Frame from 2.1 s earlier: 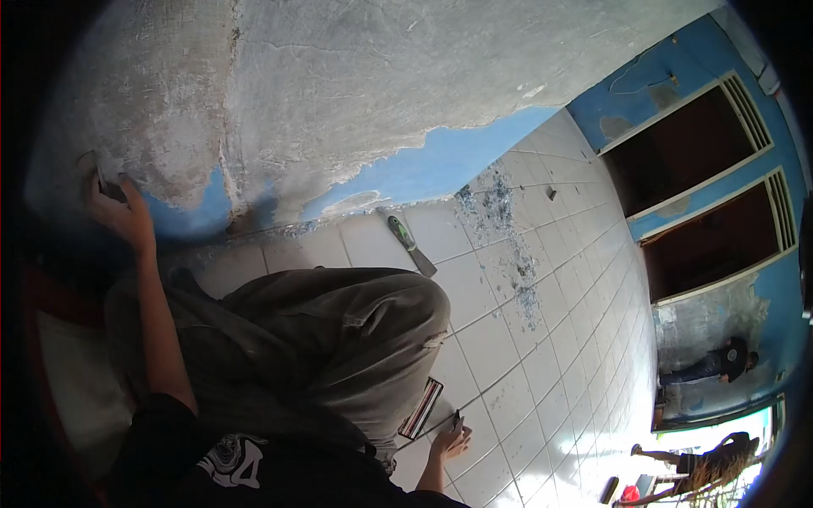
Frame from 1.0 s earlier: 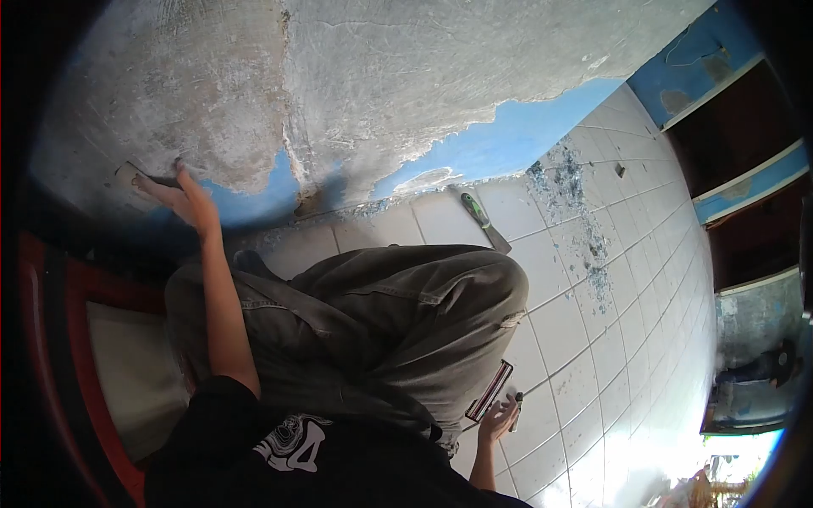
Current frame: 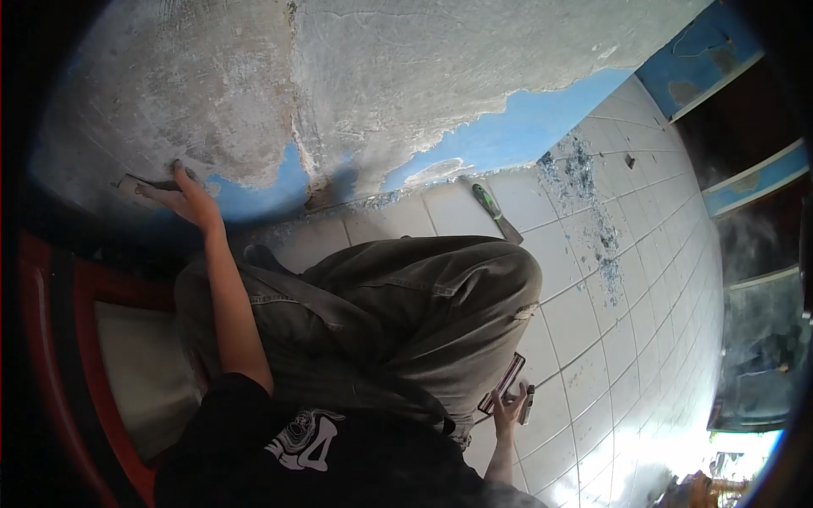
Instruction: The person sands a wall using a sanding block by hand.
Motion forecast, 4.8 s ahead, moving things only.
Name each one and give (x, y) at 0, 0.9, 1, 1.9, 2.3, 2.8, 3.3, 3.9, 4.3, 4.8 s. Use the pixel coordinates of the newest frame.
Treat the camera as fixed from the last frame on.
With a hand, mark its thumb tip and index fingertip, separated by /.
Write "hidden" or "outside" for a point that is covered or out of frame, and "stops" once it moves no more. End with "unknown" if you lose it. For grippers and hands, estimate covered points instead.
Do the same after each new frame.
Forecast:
flat brown sanding block: (145, 187) (149, 170) (149, 170) (150, 170) (151, 169) (156, 148) (155, 157) (140, 184) (139, 184) hidden
left hand: (179, 160)/(143, 187) (195, 151)/(148, 171) (195, 151)/(148, 171) unknown
right hand: (490, 393)/(522, 384) (499, 389)/(517, 385) (501, 389)/(516, 385) (508, 388)/(515, 382) (506, 388)/(514, 383) (507, 390)/(515, 383) (505, 389)/(515, 383) (532, 353)/(533, 359) (542, 344)/(541, 353) (551, 358)/(539, 369)

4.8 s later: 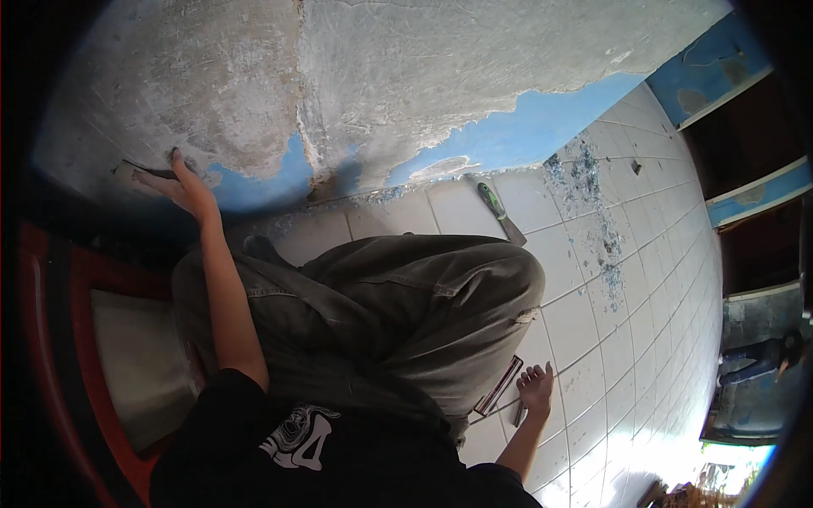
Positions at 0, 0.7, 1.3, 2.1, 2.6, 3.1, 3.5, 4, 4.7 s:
flat brown sanding block: hidden hidden (142, 172) (142, 164) (143, 158) (137, 180) (150, 151) (143, 154) (144, 195)
right hand: (549, 362)/(537, 372) (556, 399)/(539, 398) (568, 397)/(558, 405) (558, 397)/(568, 393) (489, 402)/(512, 393) (504, 406)/(519, 397) (495, 403)/(511, 394) (493, 393)/(507, 394) (505, 389)/(507, 394)

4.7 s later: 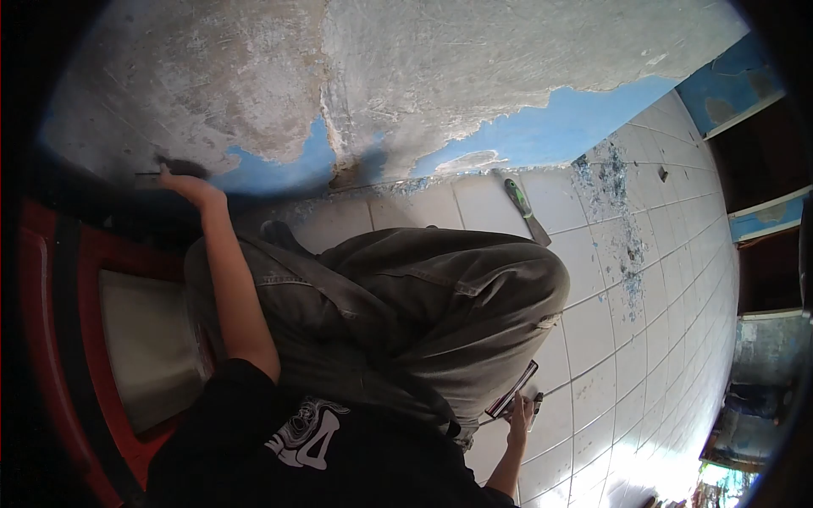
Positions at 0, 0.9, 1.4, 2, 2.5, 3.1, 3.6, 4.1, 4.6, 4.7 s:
flat brown sanding block: (159, 177) (174, 121) (167, 128) (180, 132) (176, 130) (173, 129) hidden hidden hidden hidden
left hand: (170, 153)/(167, 152) (229, 124)/(177, 119) (219, 123)/(171, 125) stops
right hand: (517, 393)/(519, 398) (507, 400)/(518, 398) (508, 400)/(517, 399) (507, 398)/(515, 401) (506, 398)/(514, 403) (507, 397)/(514, 404) (509, 397)/(515, 404) (510, 397)/(515, 404) (653, 446)/(668, 455) (682, 457)/(692, 468)

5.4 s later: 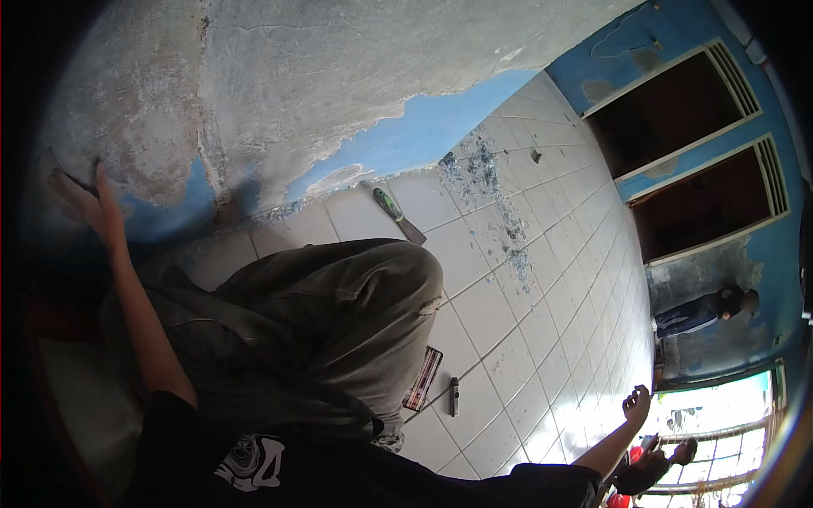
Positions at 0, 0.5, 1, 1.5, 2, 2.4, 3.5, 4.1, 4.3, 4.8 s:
flat brown sanding block: (66, 175) (67, 162) (66, 199) (74, 199) (70, 210) (77, 199) (111, 184) (92, 202) (86, 213) (85, 206)
left hand: (98, 158)/(59, 168) (109, 158)/(69, 158) (80, 173)/(52, 186) (85, 177)/(73, 184) (76, 184)/(59, 187) (76, 185)/(60, 188) (96, 176)/(91, 169) (86, 197)/(85, 192) (80, 212)/(77, 206) (77, 197)/(76, 196)
right hand: (640, 382)/(641, 384) (636, 385)/(646, 387) (648, 373)/(650, 375) (532, 306)/(527, 279) (557, 335)/(550, 316) (496, 303)/(487, 281) (395, 267)/(390, 257) (392, 269)/(389, 260) (388, 267)/(384, 258) (386, 267)/(383, 256)

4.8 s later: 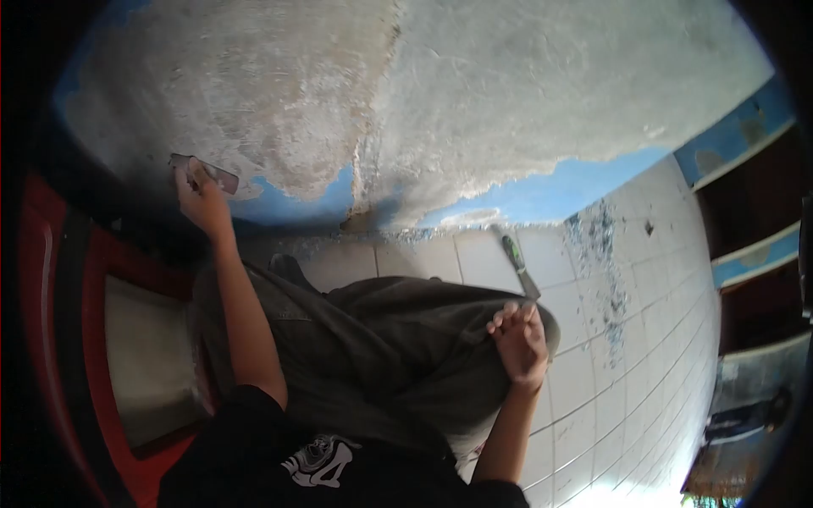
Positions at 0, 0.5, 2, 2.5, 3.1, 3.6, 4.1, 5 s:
flat brown sanding block: (206, 173) (236, 163) (306, 171) (302, 182) (315, 195) stops
left hand: (198, 161)/(196, 159) (233, 150)/(227, 145) (299, 153)/(283, 147) (298, 174)/(288, 170) (312, 185)/(305, 189) (310, 180)/(303, 183) (313, 179)/(306, 180) (308, 184)/(303, 185)

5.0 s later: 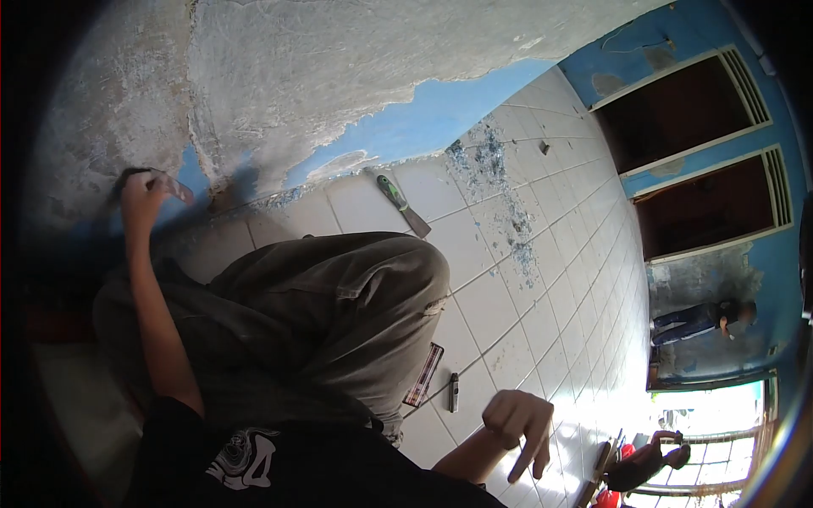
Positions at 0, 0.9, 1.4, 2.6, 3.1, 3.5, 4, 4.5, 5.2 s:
right hand: (447, 393)/(413, 392) (449, 347)/(412, 323) (447, 353)/(405, 313) (717, 349)/(714, 351) (712, 358)/(710, 361) (708, 366)/(709, 355) (503, 303)/(493, 263) (445, 302)/(408, 253) (443, 306)/(415, 255)

